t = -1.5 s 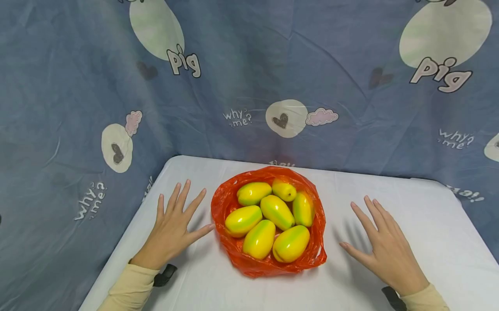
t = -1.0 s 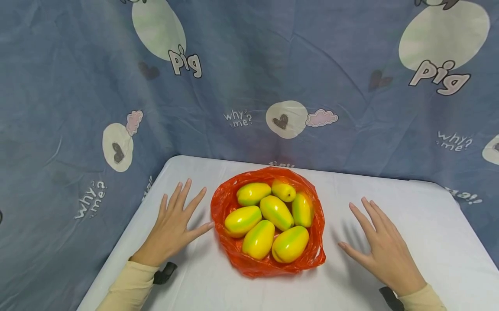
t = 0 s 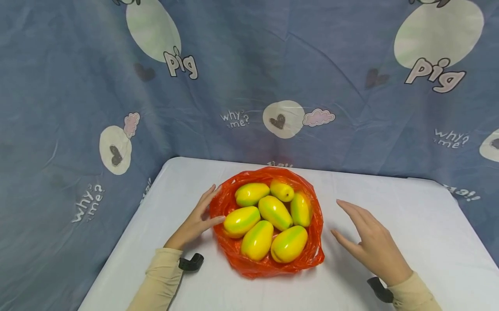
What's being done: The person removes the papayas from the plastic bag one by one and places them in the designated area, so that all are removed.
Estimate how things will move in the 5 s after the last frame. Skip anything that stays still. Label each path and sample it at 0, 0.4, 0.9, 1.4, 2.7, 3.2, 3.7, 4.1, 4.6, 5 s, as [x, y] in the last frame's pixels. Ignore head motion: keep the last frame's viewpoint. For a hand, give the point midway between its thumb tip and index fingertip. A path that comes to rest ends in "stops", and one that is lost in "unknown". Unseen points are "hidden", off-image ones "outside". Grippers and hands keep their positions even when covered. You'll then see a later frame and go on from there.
yellow-green papaya: [275, 213] [275, 213] [275, 213] [275, 213] [272, 211] [273, 211] [275, 211] [277, 210] [282, 207] [292, 204]
left hand: [217, 201] [224, 208] stops
right hand: [327, 217] [314, 215] [292, 210] [269, 209] [260, 210] [261, 211] [263, 209] [266, 207] [274, 202] [284, 199]

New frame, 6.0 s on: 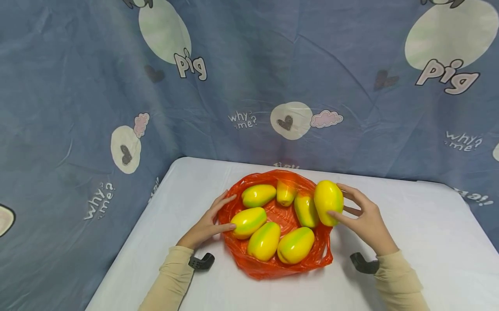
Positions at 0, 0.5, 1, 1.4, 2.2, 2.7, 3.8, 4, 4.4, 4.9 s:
yellow-green papaya: [329, 203] [345, 204] [354, 209] [357, 211] stops
right hand: [323, 197] [340, 200] [348, 204] [351, 206] stops

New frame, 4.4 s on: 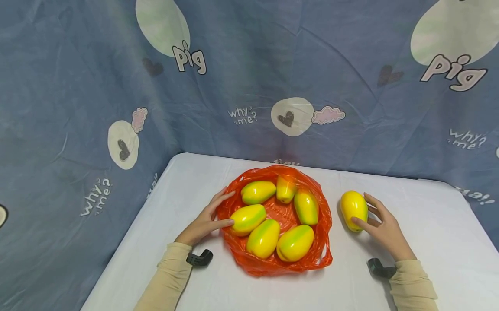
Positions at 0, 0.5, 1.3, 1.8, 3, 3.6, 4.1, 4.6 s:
right hand: [350, 205] [351, 205] [351, 202] [329, 206] [282, 240] [279, 249] [282, 247] [282, 245]

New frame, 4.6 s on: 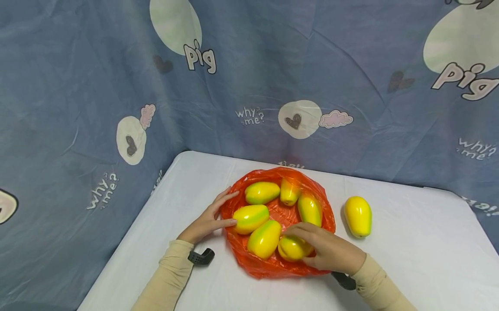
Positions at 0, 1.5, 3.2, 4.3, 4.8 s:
yellow-green papaya: [296, 246] [297, 241] [331, 211] [372, 208] [382, 210]
right hand: [284, 247] [283, 240] [327, 205] [369, 202] [380, 204]

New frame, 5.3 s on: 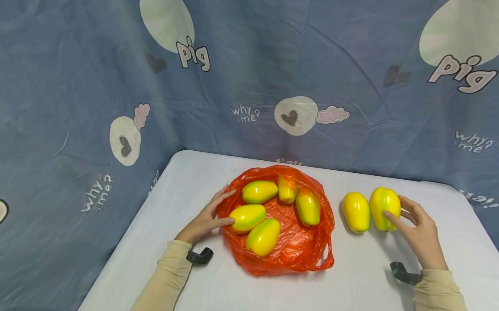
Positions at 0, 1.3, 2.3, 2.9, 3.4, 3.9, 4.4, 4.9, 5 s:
right hand: [383, 202] [381, 207] [383, 208] [382, 207] [382, 207] [385, 207] [394, 205] [386, 200] [380, 200]

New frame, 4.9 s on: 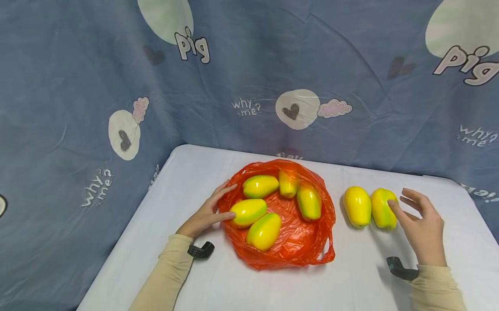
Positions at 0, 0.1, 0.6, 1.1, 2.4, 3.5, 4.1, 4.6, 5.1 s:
yellow-green papaya: [264, 232] [264, 232] [264, 232] [264, 232] [264, 232] [264, 231] [274, 228] [279, 229] [281, 226]
right hand: [388, 194] [382, 195] [351, 195] [325, 197] [267, 207] [253, 226] [260, 218] [263, 218] [267, 218]

